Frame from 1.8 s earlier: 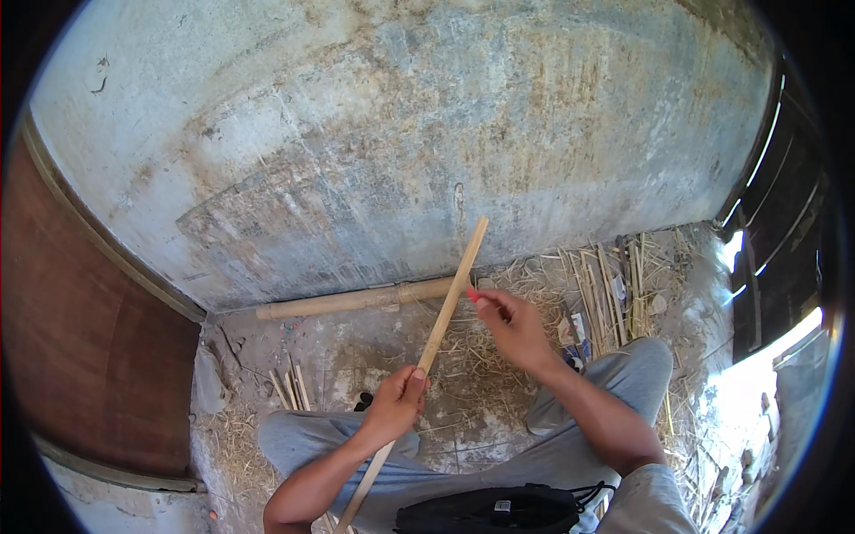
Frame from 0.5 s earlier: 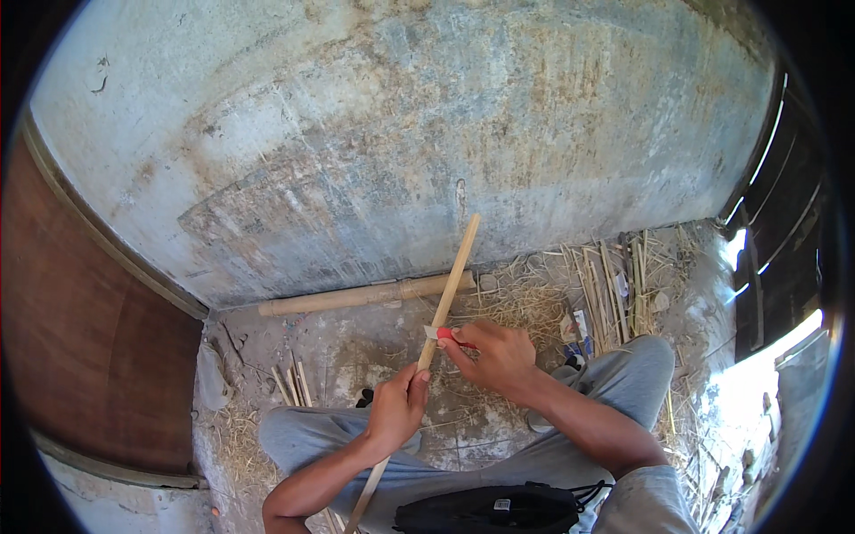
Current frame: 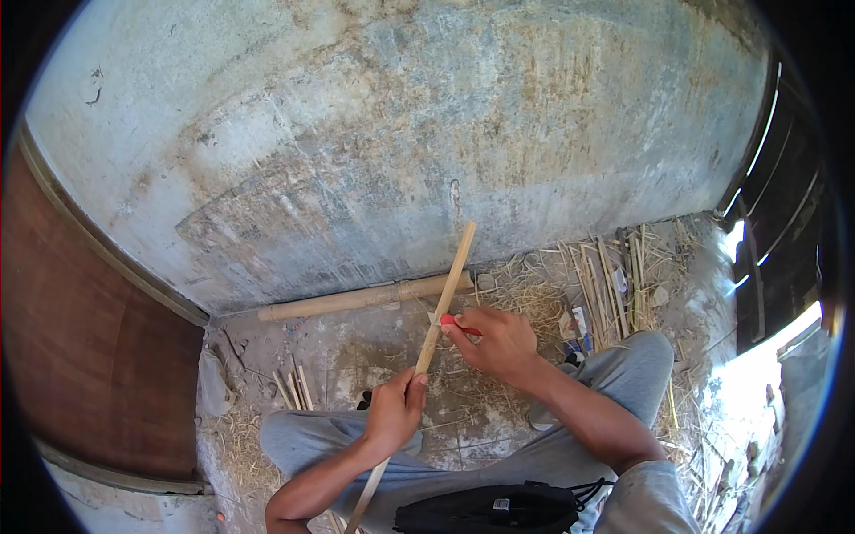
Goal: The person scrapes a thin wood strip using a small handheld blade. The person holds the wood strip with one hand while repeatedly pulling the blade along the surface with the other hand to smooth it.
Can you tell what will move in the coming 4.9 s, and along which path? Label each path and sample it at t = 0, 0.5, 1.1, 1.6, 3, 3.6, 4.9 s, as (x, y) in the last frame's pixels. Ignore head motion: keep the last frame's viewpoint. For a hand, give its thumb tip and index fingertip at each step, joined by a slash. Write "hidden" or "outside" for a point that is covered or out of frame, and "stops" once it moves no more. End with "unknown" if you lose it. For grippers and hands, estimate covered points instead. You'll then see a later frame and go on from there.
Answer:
thin flat wood strip: (422, 366) (438, 392) (424, 366) (423, 365) (439, 389) (424, 365) (439, 380)
red utility knife: (454, 323) (514, 263) (451, 334) (451, 336) (522, 251) (452, 324) (517, 263)
left hand: (423, 375)/(422, 391) (435, 400)/(432, 412) (423, 377)/(427, 384) (421, 376)/(424, 372) (433, 403)/(437, 400) (420, 375)/(432, 373) (432, 390)/(444, 391)
right hand: (447, 331)/(462, 331) (507, 267)/(519, 273) (447, 340)/(462, 337) (447, 344)/(464, 343) (515, 255)/(526, 263) (456, 323)/(473, 328) (508, 266)/(521, 275)

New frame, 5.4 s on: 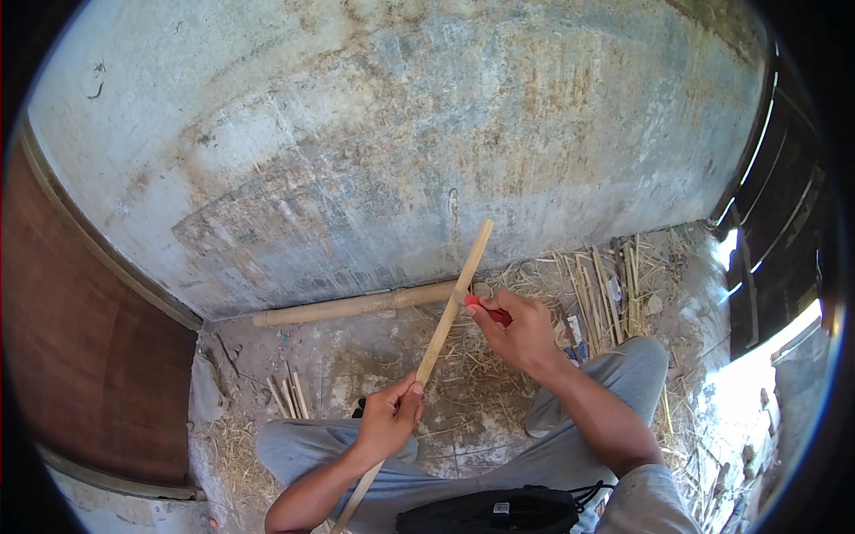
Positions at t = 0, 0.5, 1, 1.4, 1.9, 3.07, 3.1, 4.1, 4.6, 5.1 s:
red utility knife: (478, 304) (467, 315) (464, 312) (463, 308) (486, 282) (472, 308) (468, 315) (451, 348) (449, 346) (492, 289)
left hand: (420, 387)/(428, 374) (421, 385)/(428, 368) (419, 386)/(426, 378) (419, 388)/(424, 381) (426, 398)/(429, 386) (418, 385)/(425, 373) (419, 385)/(426, 374) (411, 371)/(428, 381) (413, 374)/(428, 386) (420, 386)/(437, 402)
right hand: (474, 311)/(489, 309) (463, 321)/(478, 319) (458, 320)/(475, 318) (459, 313)/(473, 313) (484, 283)/(499, 284) (472, 308)/(487, 308) (466, 317)/(482, 316) (445, 355)/(461, 348) (443, 354)/(459, 350) (485, 294)/(501, 301)

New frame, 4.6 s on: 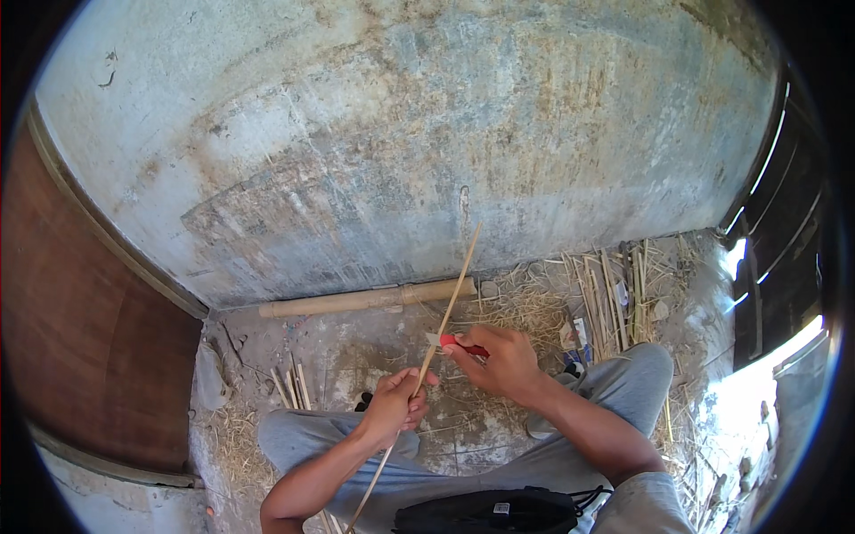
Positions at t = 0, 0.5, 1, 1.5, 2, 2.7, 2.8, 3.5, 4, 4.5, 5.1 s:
thin flat wood strip: (423, 370) (436, 381) (441, 380) (423, 367) (418, 370) (433, 385) (435, 391) (429, 365) (424, 367) (425, 369) (428, 373)
red utility knife: (456, 343) (500, 288) (543, 251) (459, 339) (451, 346) (506, 284) (522, 269) (470, 326) (454, 346) (454, 343) (477, 309)
left hand: (418, 370)/(433, 383) (425, 382)/(441, 399) (425, 385)/(441, 403) (426, 371)/(436, 388) (422, 378)/(421, 391) (436, 395)/(427, 410) (437, 400)/(430, 413) (423, 363)/(432, 386) (415, 361)/(423, 388) (419, 363)/(423, 389) (421, 371)/(424, 397)
right hand: (449, 351)/(466, 348) (494, 293)/(509, 300) (537, 252)/(547, 265) (458, 342)/(474, 342) (447, 353)/(463, 350) (503, 282)/(518, 291) (518, 269)/(532, 279) (467, 331)/(482, 328) (451, 354)/(466, 348) (451, 351)/(466, 347) (474, 312)/(487, 314)

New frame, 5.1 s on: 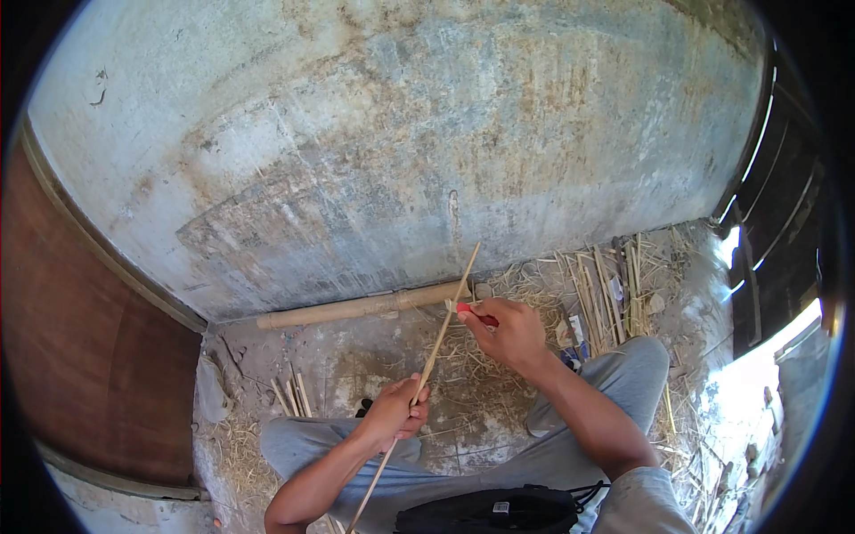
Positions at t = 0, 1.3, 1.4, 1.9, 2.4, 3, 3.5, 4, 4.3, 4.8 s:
red utility knife: (469, 311) (554, 326) (556, 322) (471, 324) (447, 354) (448, 340) (479, 305) (524, 269) (508, 286) (470, 338)
right hand: (466, 314)/(479, 316) (517, 330)/(519, 326) (516, 330)/(519, 326) (470, 333)/(476, 322) (444, 362)/(454, 353) (445, 349)/(456, 339) (475, 307)/(486, 304) (518, 270)/(530, 273) (505, 289)/(516, 289) (467, 346)/(477, 335)

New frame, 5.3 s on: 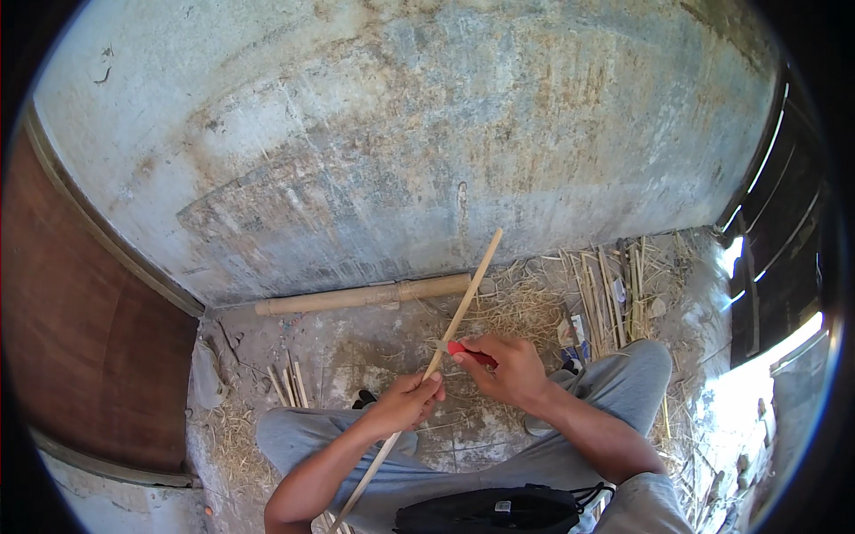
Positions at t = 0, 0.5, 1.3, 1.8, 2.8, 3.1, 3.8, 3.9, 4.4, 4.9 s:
thin flat wood strip: (430, 371) (429, 374) (446, 392) (432, 371) (432, 372) (432, 370) (440, 372) (435, 370) (439, 373) (443, 386)
red utility knife: (462, 350) (457, 351) (520, 285) (463, 346) (464, 337) (463, 336) (489, 311) (471, 332) (473, 343) (496, 308)
left hand: (438, 373)/(438, 399) (439, 375)/(433, 400) (452, 397)/(440, 422) (438, 374)/(432, 400) (438, 377)/(431, 403) (438, 377)/(431, 402) (444, 381)/(433, 406) (440, 378)/(430, 402) (444, 380)/(433, 404) (449, 394)/(435, 414)
right hand: (460, 360)/(468, 348) (454, 360)/(464, 349) (514, 290)/(521, 290) (459, 355)/(471, 345) (463, 348)/(472, 332) (461, 346)/(471, 331) (491, 316)/(492, 306) (474, 339)/(477, 323) (480, 348)/(487, 344) (507, 316)/(508, 315)

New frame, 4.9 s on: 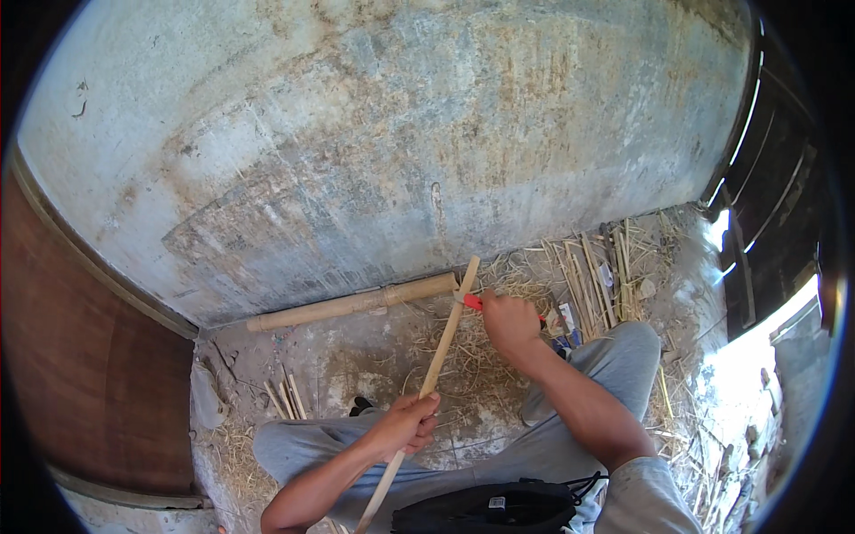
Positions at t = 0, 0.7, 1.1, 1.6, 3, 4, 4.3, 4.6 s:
thin flat wood strip: (429, 386) (429, 371) (417, 358) (418, 359) (415, 359) (439, 372) (426, 366) (422, 364)
red utility knife: (477, 304) (491, 287) (454, 323) (448, 341) (441, 337) (502, 273) (460, 319) (451, 342)
left hand: (435, 394)/(424, 414) (423, 372)/(427, 403) (413, 358)/(423, 384) (407, 354)/(417, 393) (414, 352)/(416, 386) (434, 374)/(430, 405) (423, 366)/(423, 400) (420, 362)/(422, 395)
right hand: (488, 312)/(489, 310) (488, 298)/(497, 291) (459, 333)/(461, 307) (445, 352)/(449, 335) (441, 345)/(447, 330) (499, 274)/(498, 267) (460, 324)/(464, 312) (447, 351)/(454, 338)

